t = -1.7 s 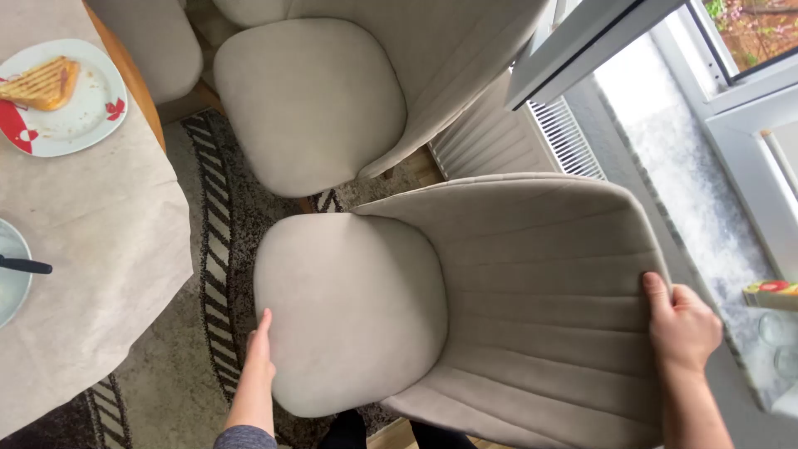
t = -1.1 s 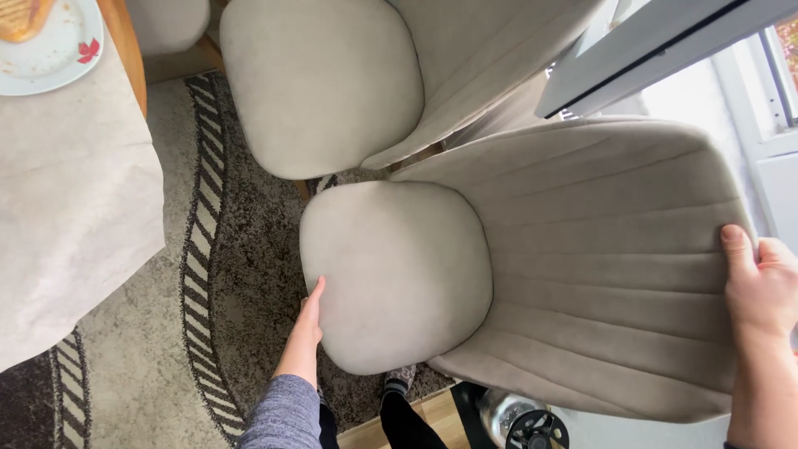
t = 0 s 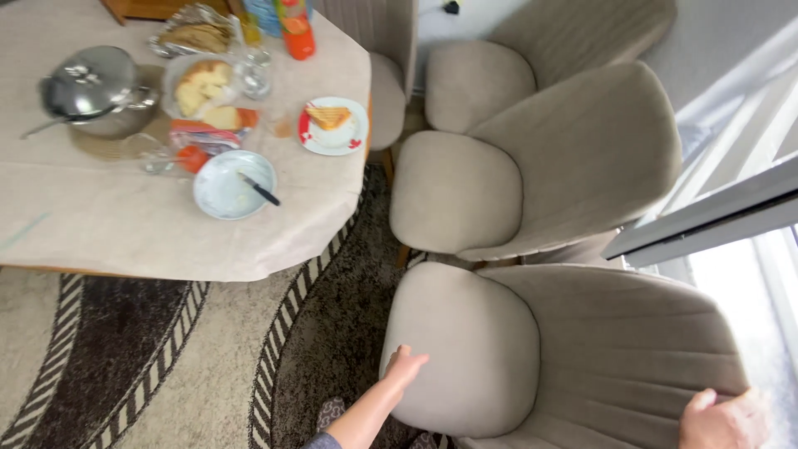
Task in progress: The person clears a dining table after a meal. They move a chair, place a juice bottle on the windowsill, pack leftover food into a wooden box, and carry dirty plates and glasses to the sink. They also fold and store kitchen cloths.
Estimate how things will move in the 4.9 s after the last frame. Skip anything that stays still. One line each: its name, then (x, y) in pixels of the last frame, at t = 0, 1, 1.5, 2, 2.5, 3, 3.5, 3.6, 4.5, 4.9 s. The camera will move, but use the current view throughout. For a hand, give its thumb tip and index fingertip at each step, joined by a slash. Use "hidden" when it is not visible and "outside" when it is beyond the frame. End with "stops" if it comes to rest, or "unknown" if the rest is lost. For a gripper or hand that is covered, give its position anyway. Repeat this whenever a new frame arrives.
orange juice bottle with red cap: (294, 22) (294, 22) (294, 22) (294, 22) (294, 22) (296, 15) (298, 45) (289, 75) (242, 300) (297, 334)
left hand: (425, 355)/(408, 349) (149, 320)/(159, 312) (55, 310)/(73, 303) (45, 226)/(59, 225) (51, 183)/(59, 190) (16, 178)/(18, 187) (219, 132)/(197, 110) (259, 135)/(235, 101) (192, 345)/(206, 288) (250, 387)/(260, 322)
right hand: (710, 397)/(758, 390) (383, 327)/(385, 322) (322, 294)/(331, 285) (289, 160)/(296, 157) outside outside outside outside (100, 248)/(153, 250) (218, 316)/(271, 302)

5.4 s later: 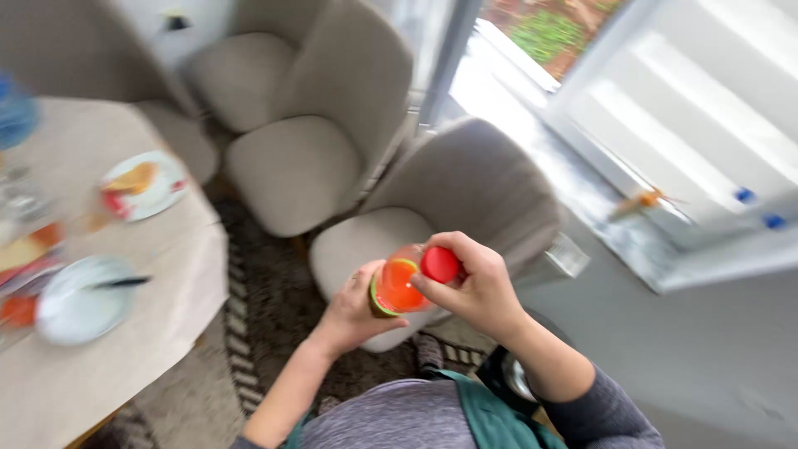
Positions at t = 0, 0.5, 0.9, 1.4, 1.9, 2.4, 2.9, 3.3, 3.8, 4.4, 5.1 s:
orange juice bottle with red cap: (401, 284) (670, 192) (668, 167) (640, 176) (643, 177) (637, 180) (631, 185) (631, 185) hidden hidden hidden
left hand: (406, 326)/(384, 265) (418, 260)/(408, 242) (410, 236)/(400, 223) (412, 231)/(400, 220) (414, 225)/(405, 213) (410, 234)/(398, 223) (371, 271)/(359, 258) (296, 337)/(283, 323) outside outside outside
right hand: (415, 278)/(424, 249) (755, 158)/(781, 143) (721, 131)/(735, 129) (678, 147)/(693, 144) (685, 144)/(698, 143) (680, 142)/(704, 142) (627, 126)/(636, 119) (525, 144)/(526, 141) (304, 276)/(304, 267) (195, 361)/(198, 353) (167, 267)/(169, 257)

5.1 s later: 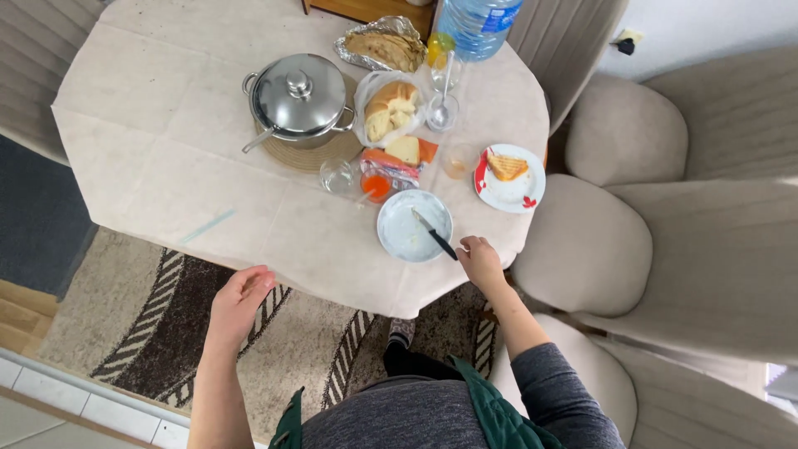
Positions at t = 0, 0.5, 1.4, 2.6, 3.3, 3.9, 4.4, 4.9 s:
slice of white bread: (403, 150) (403, 150) (402, 148) (433, 130) (433, 135) (446, 156) (457, 172) (470, 191)
orange plastic bread bag: (391, 166) (391, 166) (393, 166) (414, 148) (426, 151) (404, 114) (428, 140) (417, 168)
left hand: (271, 279)/(265, 270) (292, 230)/(285, 224) (377, 161)/(380, 153) (408, 137)/(410, 136) (419, 144)/(420, 138) (431, 138)/(431, 127) (467, 169)/(464, 163) (464, 207)/(441, 185)
right hand: (458, 251)/(463, 243) (444, 239)/(448, 242) (415, 164)/(422, 159) (441, 149)/(451, 149) (443, 155)/(446, 152) (453, 165)/(464, 168) (440, 205)/(458, 189) (459, 183)/(457, 189)

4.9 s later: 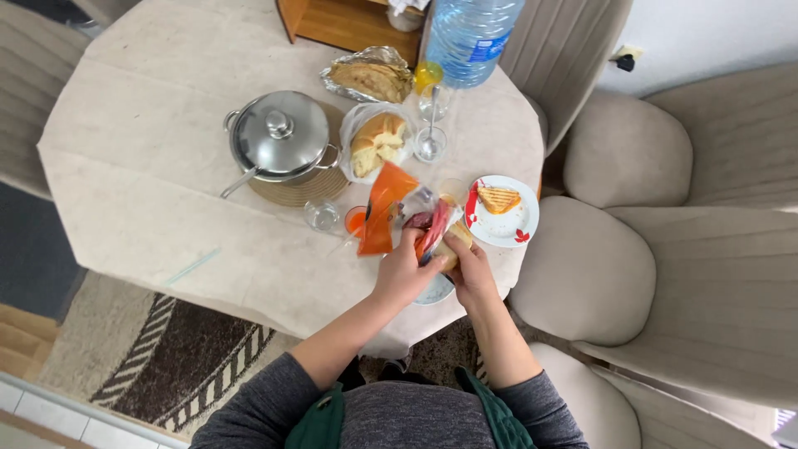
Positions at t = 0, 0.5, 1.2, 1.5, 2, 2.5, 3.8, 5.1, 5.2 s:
orange plastic bread bag: (401, 212) (356, 259) (355, 298) (328, 298) (308, 285) (295, 280) (303, 276) (305, 282) (306, 284)
toasted triangle sandwich: (497, 198) (497, 198) (497, 198) (497, 198) (497, 198) (497, 198) (398, 248) hidden hidden
left hand: (448, 259)/(425, 233) (409, 284)/(407, 274) (377, 353)/(372, 343) (336, 326)/(324, 315) (297, 298)/(283, 294) (276, 282)/(263, 280) (296, 278)/(280, 273) (334, 294)/(322, 288) (332, 293)/(319, 288)
right hand: (444, 229)/(444, 232) (391, 312)/(404, 307) (351, 325)/(358, 306) (324, 327)/(328, 303) (312, 318)/(306, 309) (499, 226)/(505, 222) (404, 254)/(411, 238) (335, 291)/(336, 288) (341, 294)/(341, 294)

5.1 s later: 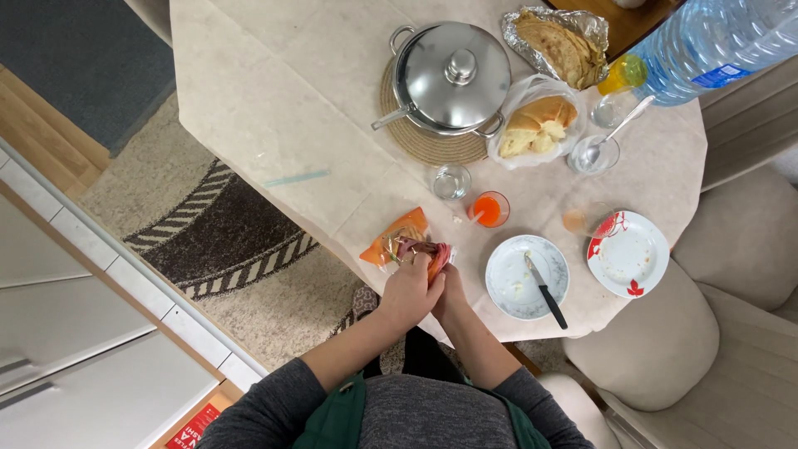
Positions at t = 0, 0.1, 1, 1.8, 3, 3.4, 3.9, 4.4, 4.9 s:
orange plastic bread bag: (405, 246) (403, 247) (392, 278) (391, 276) (402, 197) (400, 219) (393, 216) (387, 249) (428, 243)
left hand: (443, 277)/(429, 264) (441, 276)/(426, 263) (366, 270)/(368, 212) (390, 278)/(391, 263) (366, 218)/(361, 208) (339, 226)/(338, 212) (363, 249)/(356, 241) (358, 265)/(353, 256) (366, 275)/(355, 268)
right hand: (425, 263)/(423, 259) (427, 268)/(424, 266) (392, 264)/(389, 247) (395, 246)/(391, 229) (427, 207)/(448, 205) (483, 206)/(489, 193) (399, 206)/(409, 183) (424, 211)/(423, 202) (549, 122)/(565, 132)

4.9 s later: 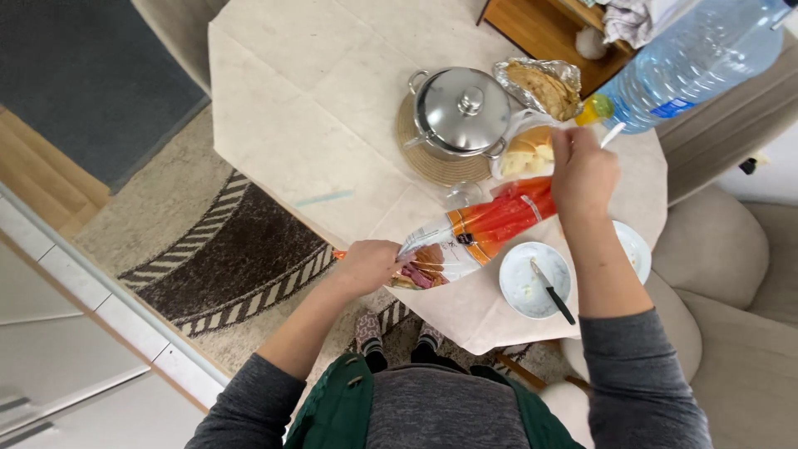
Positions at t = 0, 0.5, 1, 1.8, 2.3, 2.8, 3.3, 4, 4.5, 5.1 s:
orange plastic bread bag: (461, 237) (445, 169) (442, 158) (415, 243) (418, 231) (469, 196) (499, 208) (481, 141) (487, 74) (558, 58)
left hand: (407, 269)/(394, 266) (420, 201)/(416, 237) (423, 255)/(417, 228) (395, 209)/(388, 198) (411, 179)/(392, 175) (451, 189)/(441, 184) (474, 197)/(479, 209) (512, 91)/(498, 83) (501, 36)/(490, 24) (442, 37)/(432, 40)
right hand: (556, 133)/(568, 140) (436, 230)/(439, 211) (433, 192)/(439, 211) (427, 252)/(424, 220) (422, 280)/(417, 254) (497, 201)/(514, 209) (496, 247)/(500, 192) (453, 162)/(466, 146) (497, 82)/(497, 92) (571, 57)/(570, 74)

